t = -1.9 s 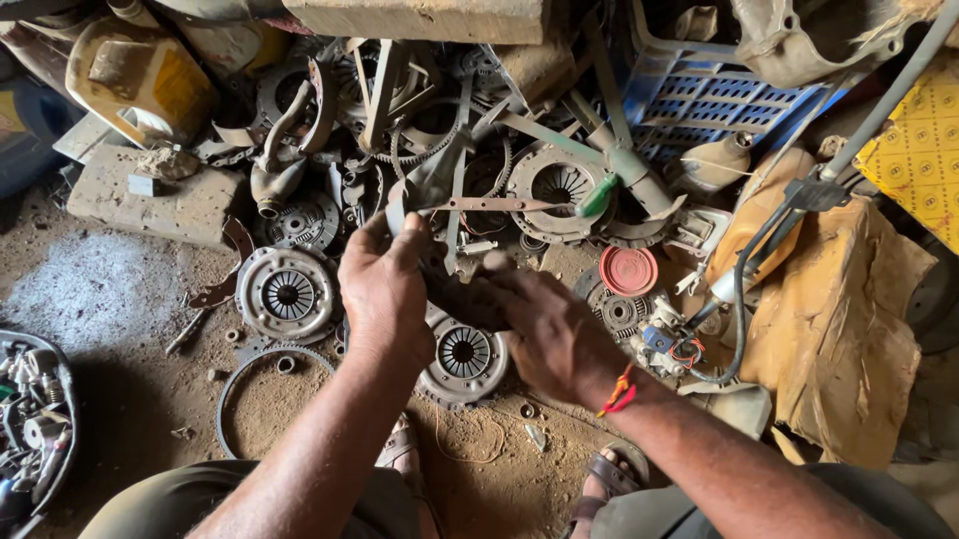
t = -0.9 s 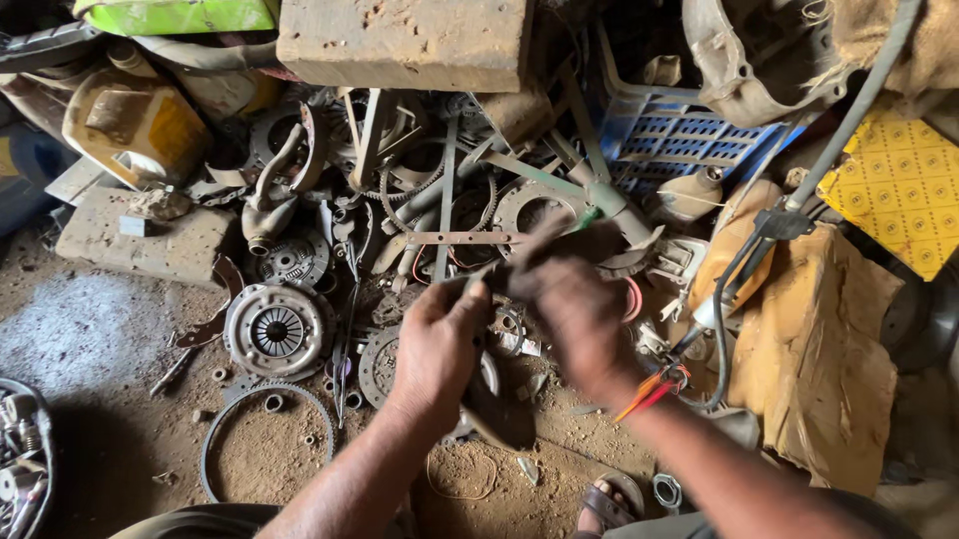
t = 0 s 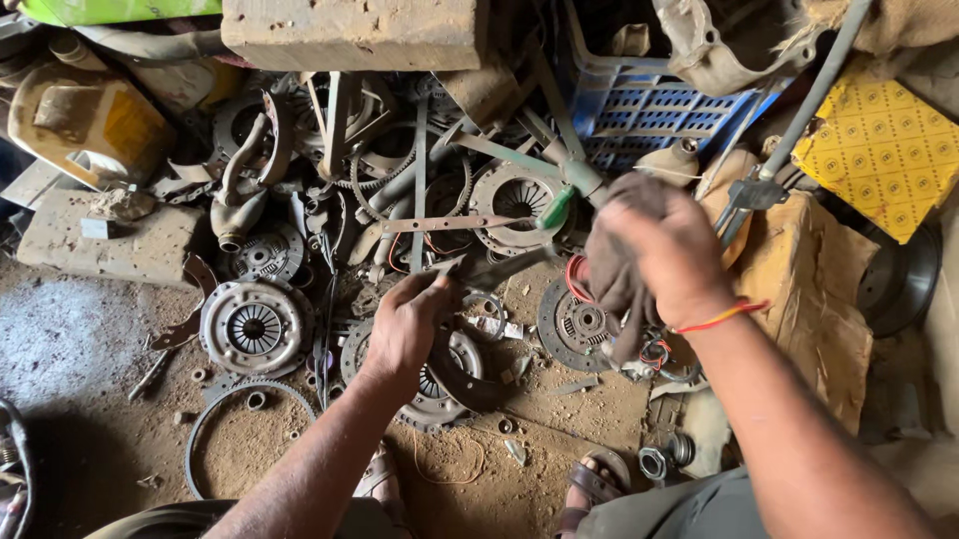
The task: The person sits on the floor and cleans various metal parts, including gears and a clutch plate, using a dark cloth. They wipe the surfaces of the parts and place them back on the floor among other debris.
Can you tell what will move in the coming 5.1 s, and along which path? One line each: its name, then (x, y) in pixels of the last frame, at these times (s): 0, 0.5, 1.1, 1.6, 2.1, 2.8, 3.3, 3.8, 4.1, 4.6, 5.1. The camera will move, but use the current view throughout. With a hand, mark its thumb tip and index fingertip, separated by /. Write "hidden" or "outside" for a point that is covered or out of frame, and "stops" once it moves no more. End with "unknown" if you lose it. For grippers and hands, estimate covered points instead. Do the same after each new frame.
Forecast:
dark cleaning cloth: (619, 258) (490, 352) (572, 273) (531, 281) (554, 269) (527, 304) (958, 353) outside (597, 226) (410, 287) (439, 305)
curved brake shoe with lever: (457, 337) (432, 319) (435, 367) (427, 363) stops
flat rusty metal strip: (454, 223) (454, 223) (454, 223) (465, 196) (479, 204) (620, 196) hidden hidden hidden hidden hidden
toothed rubber belt: (420, 183) (420, 183) (420, 183) (420, 183) (420, 183) (420, 183) (420, 183) (420, 183) (420, 183) (381, 174) (425, 207)
left hand: (440, 280)/(444, 275) (392, 264)/(400, 258) (414, 326)/(416, 330) (420, 235)/(419, 204) (453, 271)/(454, 268) (526, 341)/(509, 280) (475, 297)/(471, 272) (377, 240)/(374, 227) (308, 159)/(307, 138) (236, 124)/(255, 109) (202, 116)/(223, 103)
right hand: (614, 204)/(605, 209) (470, 350)/(467, 346) (549, 266)/(575, 271) (521, 298)/(535, 288) (538, 280)/(551, 272) (532, 262)/(521, 264) outside (946, 264)/outside (597, 245)/(590, 213) (403, 264)/(406, 264) (461, 244)/(448, 269)

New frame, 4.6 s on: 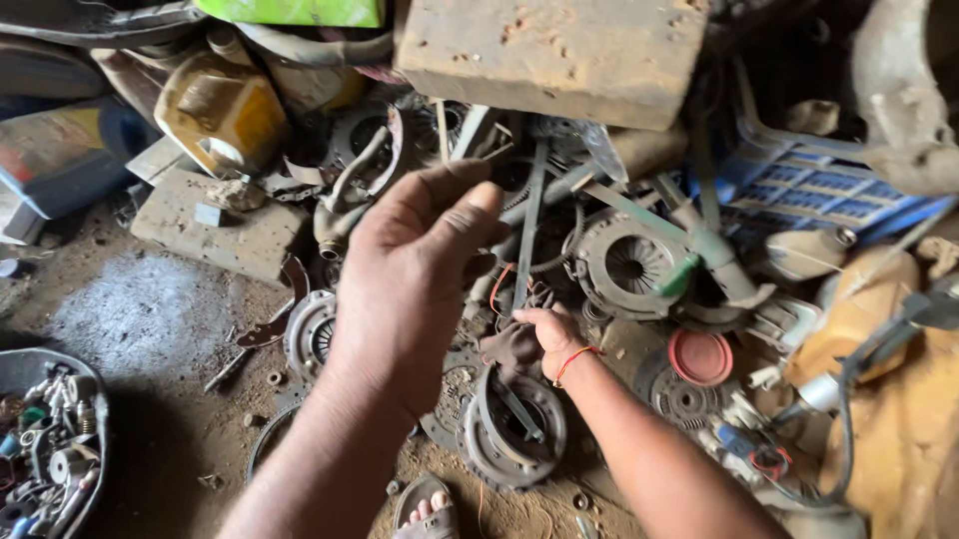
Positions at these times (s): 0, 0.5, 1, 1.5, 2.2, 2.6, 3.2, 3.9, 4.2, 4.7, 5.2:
dark cleaning cloth: (517, 338) (552, 369) (508, 488) outside (734, 444) (649, 497) hidden hidden hidden hidden hidden
toothed rubber belt: (530, 225) (589, 265) (500, 374) (663, 522) (244, 252) (220, 271) stops
dusty clutch pressure plate: (632, 264) (632, 264) (632, 264) (632, 264) (632, 264) (632, 264) (640, 259) (647, 336) (615, 470) (601, 519) (601, 519)
left hand: (491, 196)/(493, 172) (463, 184)/(463, 161) (457, 172)/(452, 152) (564, 346)/(558, 297) (177, 134)/(108, 85) (392, 153)/(370, 117) (371, 141)/(369, 116) (426, 159)/(420, 136) (422, 157)/(414, 132) (413, 158)/(409, 136) (421, 170)/(417, 149)
right hand: (515, 313)/(516, 312) (590, 309)/(567, 331) (492, 488)/(492, 483) outside (737, 388)/(719, 380) (624, 432)/(615, 445) (589, 312)/(597, 280) (670, 390)/(653, 365) (639, 511)/(630, 504) (577, 472)/(592, 462) (599, 476)/(591, 456)

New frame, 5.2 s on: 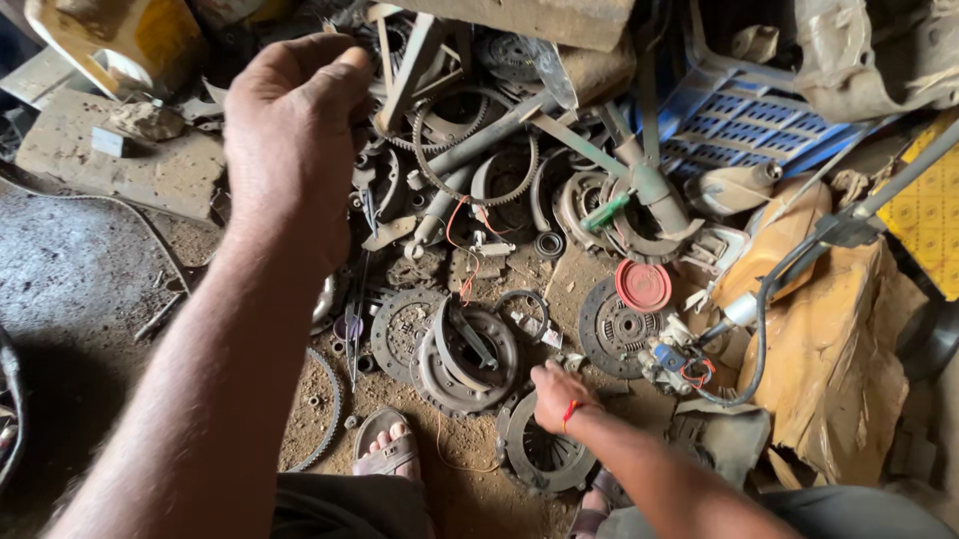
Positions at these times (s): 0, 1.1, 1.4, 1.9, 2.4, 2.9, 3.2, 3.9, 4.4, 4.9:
dark cleaning cloth: hidden hidden hidden (489, 315) (558, 311) (674, 270) (635, 276) (611, 339) (626, 328) (661, 299)
small round bearing: (550, 244) (550, 244) (555, 237) (512, 249) (611, 227) (698, 239) (681, 252) (687, 244) (714, 235) (693, 266)
left hand: (359, 63)/(354, 41) (447, 94)/(433, 77) (455, 86)/(440, 73) (440, 115)/(430, 107) (555, 190)/(592, 196) (576, 201)/(608, 234) (606, 222)/(602, 237) (632, 277)/(591, 135) (634, 246)/(599, 199) (572, 212)/(604, 250)
right hand: (549, 399)/(541, 383) (552, 283)/(543, 268) (540, 282)/(542, 273) (517, 264)/(514, 246) (610, 247)/(601, 217) (633, 270)/(650, 211) (617, 256)/(619, 250) (666, 248)/(624, 230) (655, 266)/(639, 254) (630, 284)/(644, 217)

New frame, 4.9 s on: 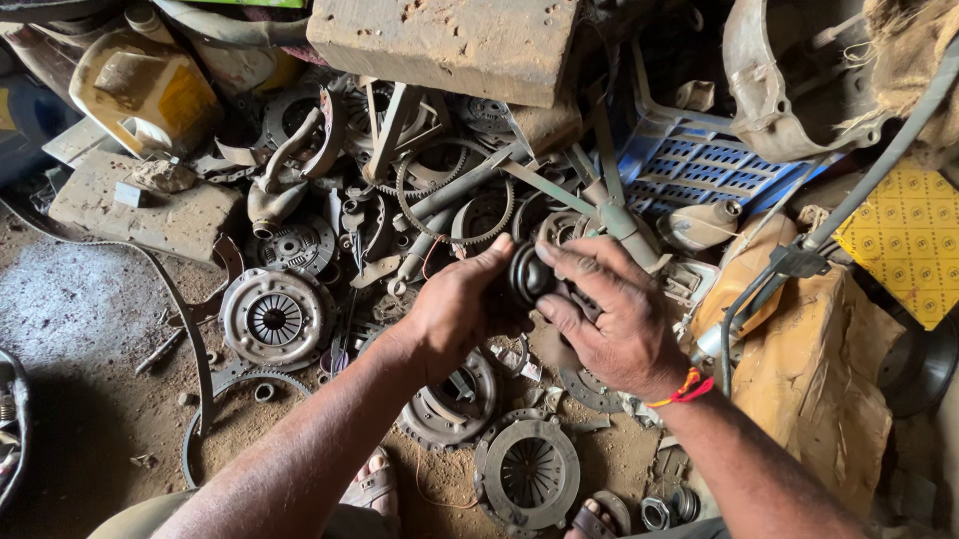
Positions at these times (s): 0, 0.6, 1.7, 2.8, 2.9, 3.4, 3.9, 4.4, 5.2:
dark cleaning cloth: (566, 314) (552, 347) (560, 309) (557, 313) (557, 303) (553, 240) (557, 307) (519, 276) (525, 254)
small round bearing: (529, 274) (531, 277) (522, 290) (482, 251) (484, 245) (511, 268) (504, 267) (496, 280) (500, 280)
left hand: (498, 241)/(534, 275) (523, 248)/(526, 259) (508, 252)/(522, 285) (450, 215)/(479, 241) (448, 214)/(485, 234) (525, 285)/(527, 276) (513, 275)/(521, 253) (517, 286)/(522, 276) (496, 277)/(513, 244)
right hand: (543, 302)/(545, 243) (540, 294)/(541, 259) (528, 311)/(537, 271) (559, 288)/(544, 282) (580, 273)/(559, 259) (585, 269)/(568, 241) (571, 284)/(555, 273) (547, 287)/(529, 262) (539, 266)/(524, 236)

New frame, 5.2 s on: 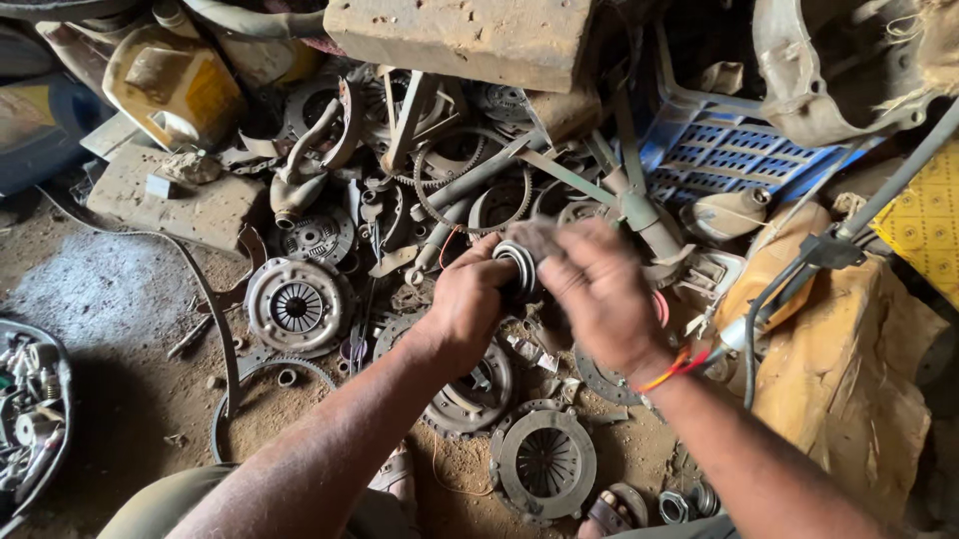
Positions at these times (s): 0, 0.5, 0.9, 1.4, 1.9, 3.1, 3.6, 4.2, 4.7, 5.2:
dark cleaning cloth: (536, 243) (527, 320) (530, 302) (508, 301) (540, 252) (535, 273) (553, 296) (499, 350) (531, 275) (557, 275)
small round bearing: (512, 269) (457, 232) (507, 268) (476, 257) (515, 264) (508, 270) (491, 253) (476, 246) (497, 269) (497, 255)
left hand: (508, 267)/(525, 233) (462, 220)/(475, 224) (507, 276)/(509, 237) (474, 256)/(481, 227) (507, 251)/(517, 244) (493, 237)/(511, 243) (478, 236)/(484, 231) (463, 238)/(468, 232) (501, 254)/(501, 254) (464, 232)/(485, 234)
right hand: (550, 255)/(535, 224) (519, 322)/(507, 298) (540, 276)/(535, 229) (528, 319)/(505, 304) (561, 275)/(538, 243) (542, 289)/(541, 263) (570, 261)/(547, 249) (502, 344)/(494, 344) (540, 305)/(521, 259) (586, 256)/(555, 254)

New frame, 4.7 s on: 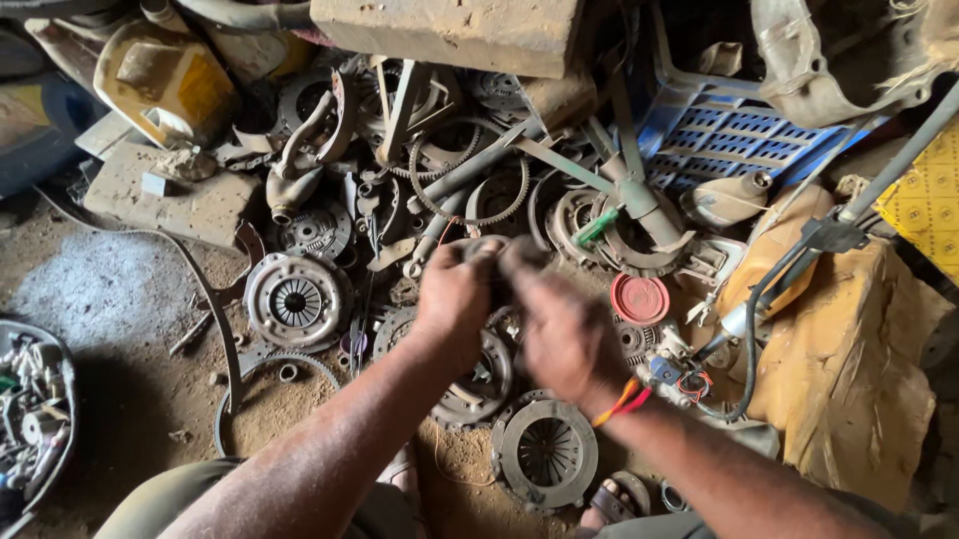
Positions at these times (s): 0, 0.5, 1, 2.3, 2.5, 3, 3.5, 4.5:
dark cleaning cloth: (517, 266) (546, 266) (578, 250) (516, 290) (517, 300) (524, 282) (539, 309) (549, 253)
small round bearing: (485, 262) (484, 247) (520, 256) (520, 265) (516, 276) (557, 255) (563, 291) (586, 265)
left hand: (489, 246)/(489, 247) (450, 226)/(471, 226) (487, 236)/(505, 220) (501, 240)/(517, 234) (511, 244)/(521, 229) (547, 249)/(536, 190) (558, 268)/(526, 264) (559, 262)/(575, 266)
right hand: (527, 296)/(506, 251) (574, 246)/(543, 245) (615, 240)/(572, 229) (516, 370)/(549, 346) (506, 388)/(544, 341) (556, 324)/(540, 332) (538, 368)/(539, 353) (581, 350)/(562, 351)

